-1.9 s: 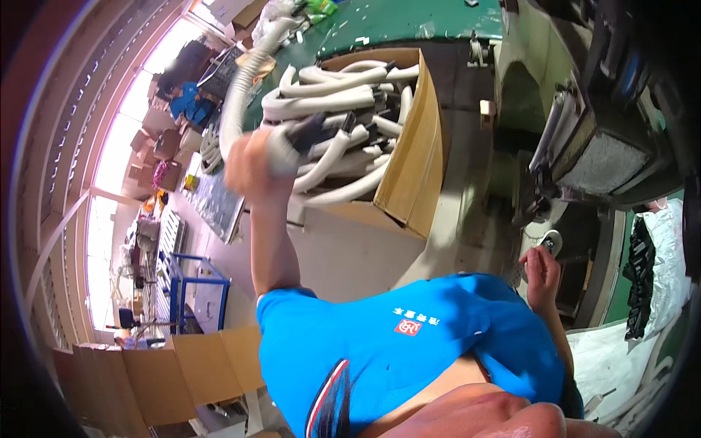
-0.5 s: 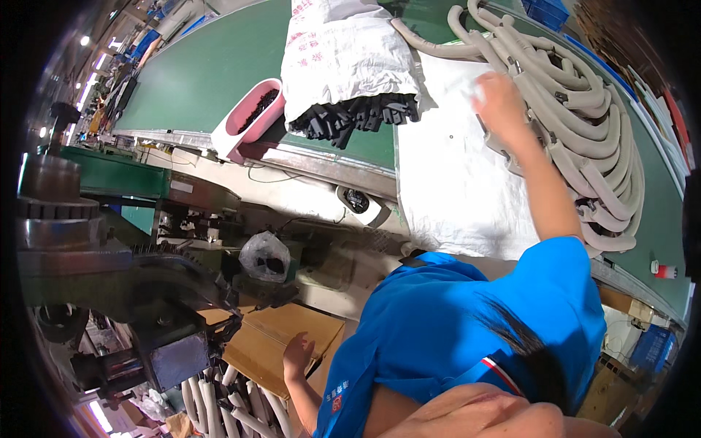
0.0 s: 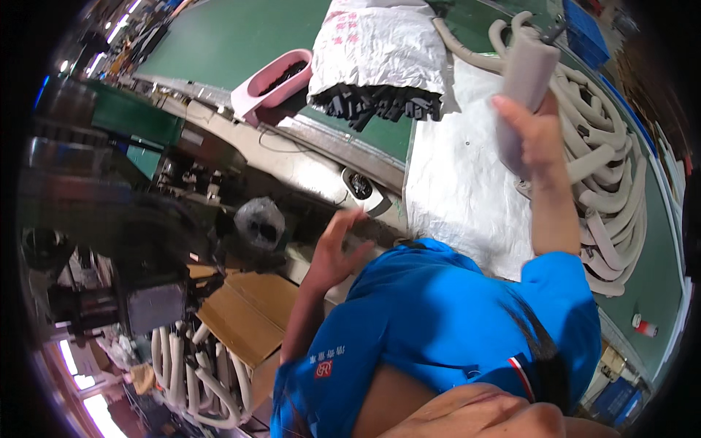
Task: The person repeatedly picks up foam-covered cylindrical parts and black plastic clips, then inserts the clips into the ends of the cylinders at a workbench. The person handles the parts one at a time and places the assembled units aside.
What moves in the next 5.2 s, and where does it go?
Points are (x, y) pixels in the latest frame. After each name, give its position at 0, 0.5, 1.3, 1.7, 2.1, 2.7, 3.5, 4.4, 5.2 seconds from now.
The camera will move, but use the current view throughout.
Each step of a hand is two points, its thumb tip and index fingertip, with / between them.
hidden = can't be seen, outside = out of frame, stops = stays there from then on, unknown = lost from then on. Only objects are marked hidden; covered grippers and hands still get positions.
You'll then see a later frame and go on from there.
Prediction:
curved grey foam-covered tube: (517, 137) (317, 286) (280, 326) (293, 341) (297, 344) (258, 315) (262, 322) (251, 304) (259, 340)
black plastic clip: hidden (408, 99) (295, 245) (282, 275) (287, 284) (256, 250) (258, 236) (266, 230) (272, 286)
left hand: (371, 246)/(360, 216) (296, 313)/(277, 298) (292, 325)/(276, 315) (307, 338)/(288, 328) (312, 340)/(300, 333) (268, 312)/(253, 305) (273, 304)/(261, 294) (265, 292)/(250, 284) (276, 333)/(262, 322)
right hand: (489, 110)/(493, 91) (406, 101)/(409, 96) (292, 227)/(289, 242) (275, 261)/(281, 272) (274, 272)/(282, 281) (245, 236)/(243, 227) (240, 219)/(244, 221) (270, 211)/(269, 212) (244, 249)/(257, 252)

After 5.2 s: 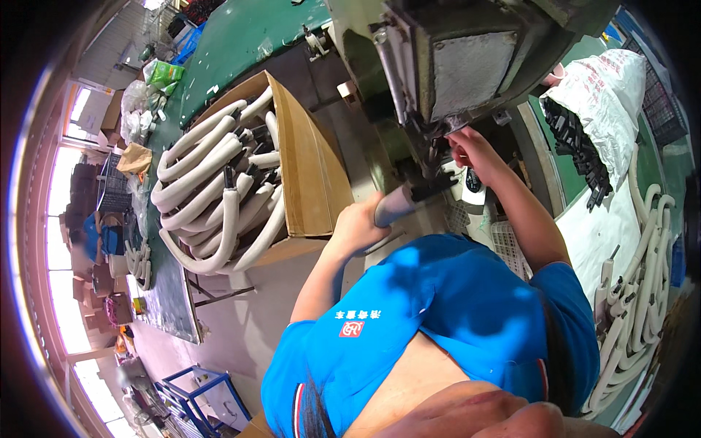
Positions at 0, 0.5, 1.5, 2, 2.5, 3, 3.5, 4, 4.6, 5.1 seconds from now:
curved grey foam-covered tube: (370, 219) (413, 251) (513, 219) (500, 219) (465, 232) (413, 252) (398, 193) (383, 191) (377, 180) (371, 177)
black plastic clip: (434, 186) (469, 256) hidden hidden hidden hidden hidden hidden hidden hidden
black plastic clip: hidden hidden (613, 196) (600, 190) (599, 186) (532, 214) (460, 132) (445, 139) stops
left hand: (388, 228)/(384, 206) (453, 268)/(451, 250) (530, 225)/(525, 182) (508, 229)/(506, 209) (477, 246)/(477, 223) (458, 270)/(452, 256) (421, 195)/(415, 170) (407, 190)/(403, 173) (385, 185)/(383, 167) (385, 184)/(383, 162)
right hand: (449, 136)/(450, 149) (480, 227)/(468, 240) (499, 249)/(492, 219) (582, 197)/(591, 198) (542, 189)/(526, 189) (499, 220)/(489, 226) (441, 120)/(437, 105) (441, 129)/(439, 115) (447, 123)/(449, 132) (449, 125)/(453, 136)

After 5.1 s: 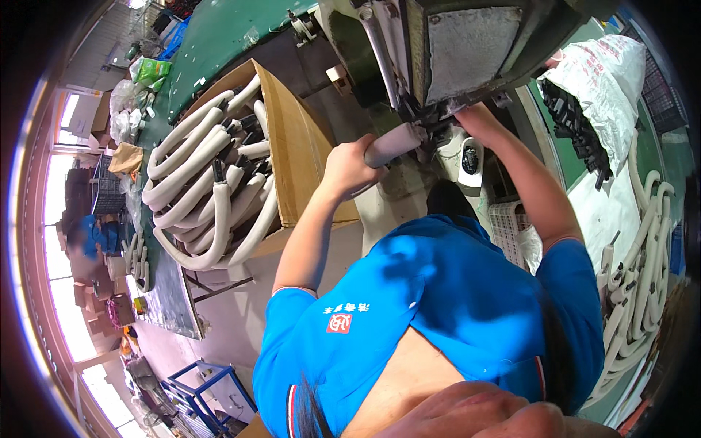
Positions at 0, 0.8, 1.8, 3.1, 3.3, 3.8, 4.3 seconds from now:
curved grey foam-covered tube: (364, 164) (382, 233) (291, 291) hidden hidden hidden hidden
curved grey foam-covered tube: hidden hidden hidden hidden (635, 253) (638, 256) (647, 235)
black plastic clip: (440, 124) (449, 175) (157, 317) hidden hidden hidden hidden
left hand: (379, 170)/(375, 148) (412, 236)/(397, 217) (240, 321)/(233, 319) (427, 383)/(485, 363) (559, 392)/(604, 367) (567, 292)/(615, 264) (568, 222)/(569, 196)
right hand: (443, 107)/(448, 119) (435, 147)/(446, 166) (440, 126)/(442, 133) (548, 201)/(551, 205) (590, 231)/(600, 231) (638, 254)/(650, 252) (643, 233)/(650, 233)

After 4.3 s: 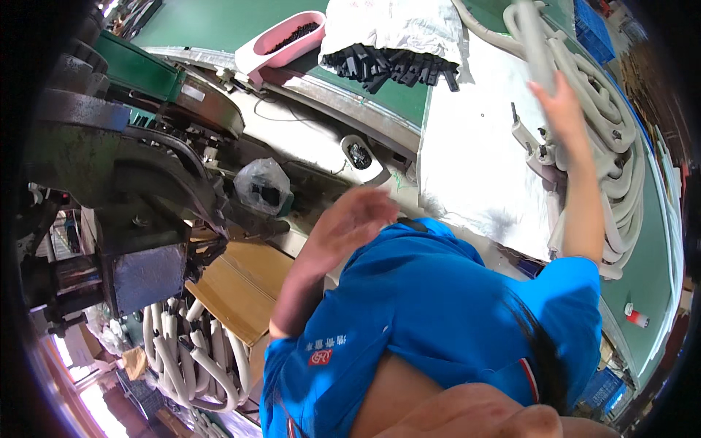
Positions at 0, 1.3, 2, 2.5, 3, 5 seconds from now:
curved grey foam-covered tube: (545, 82) (306, 283) (272, 275) (270, 288) (266, 284) (304, 318)
black plastic clip: hidden (296, 225) (255, 209) (270, 186) (277, 185) (317, 261)
left hand: (374, 224)/(374, 182) (310, 287)/(286, 275) (267, 264)/(249, 250) (264, 257)/(258, 249) (269, 259)/(261, 250) (309, 314)/(296, 300)
right hand: (533, 92)/(545, 79) (291, 211)/(290, 219) (250, 200)/(238, 194) (270, 170)/(272, 168) (282, 174)/(288, 174) (260, 249)/(274, 260)

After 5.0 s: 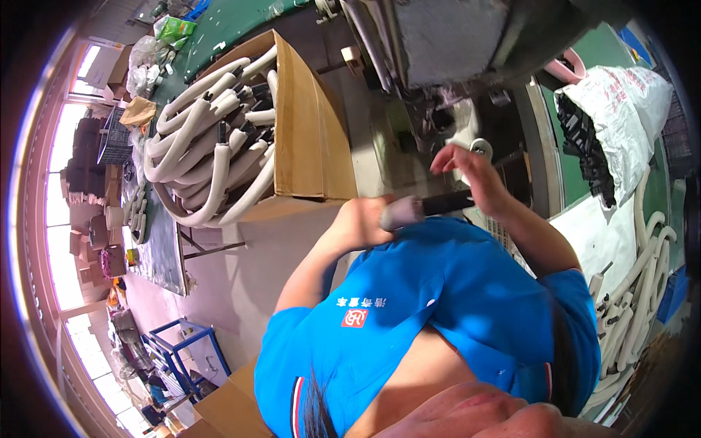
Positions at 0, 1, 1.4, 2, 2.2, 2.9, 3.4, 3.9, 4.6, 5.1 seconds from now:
curved grey foam-covered tube: (367, 224) (443, 222) (501, 214) (485, 209) (475, 207) (482, 240) (464, 242) (455, 251) (404, 214) (382, 180)
black plastic clip: (449, 203) (367, 151) hidden hidden hidden hidden hidden hidden hidden hidden
black plastic clip: hidden hidden hidden (572, 141) (568, 127) (548, 168) (532, 209) (527, 222) (457, 148) (442, 127)
left hand: (391, 230)/(392, 208) (394, 188)/(381, 175) (412, 184)/(399, 168) (491, 226)/(494, 197) (481, 218)/(480, 197) (483, 265)/(529, 217) (467, 267)/(483, 223) (467, 284)/(485, 250) (444, 204)/(444, 176) (421, 165)/(419, 135)
right hand: (458, 151)/(443, 167) (543, 184)/(529, 176) (493, 218)/(492, 204) (565, 151)/(565, 145) (563, 142)/(566, 143) (563, 178)/(546, 170) (551, 197)/(529, 198) (538, 192)/(525, 209) (461, 119)/(464, 133) (434, 95)/(432, 87)

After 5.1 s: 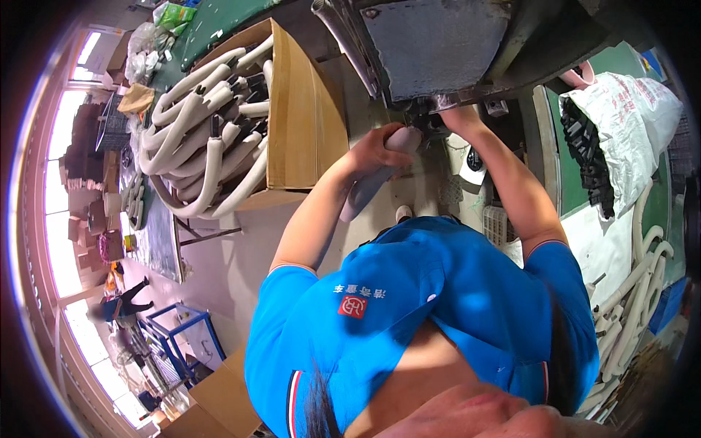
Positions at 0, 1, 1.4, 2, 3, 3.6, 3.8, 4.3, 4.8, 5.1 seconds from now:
curved grey foam-covered tube: (370, 177) (375, 153) (367, 154) (337, 201) (438, 247) (332, 248) (294, 244) (145, 189) (152, 132) (168, 117)
black plastic clip: hidden hidden hidden hidden hidden hidden (345, 208) (211, 110) hidden hidden
black plastic clip: (435, 124) (446, 115) (448, 102) (387, 143) (460, 169) (403, 214) (414, 240) (300, 193) (211, 73) hidden
left hand: (411, 164)/(411, 131) (389, 157)/(387, 134) (387, 162)/(386, 124) (350, 204)/(352, 177) (447, 253)/(450, 222) (350, 261)/(352, 230) (365, 253)/(358, 239) (228, 187)/(227, 184) (176, 109)/(174, 102) (206, 97)/(187, 76)
right hand: (428, 90)/(426, 80) (443, 99)/(443, 87) (456, 103)/(454, 100) (425, 104)/(426, 112) (436, 242)/(459, 227) (498, 216)/(488, 172) (401, 241)/(415, 232) (292, 201)/(273, 168) (415, 184)/(417, 169) (506, 213)/(513, 207)

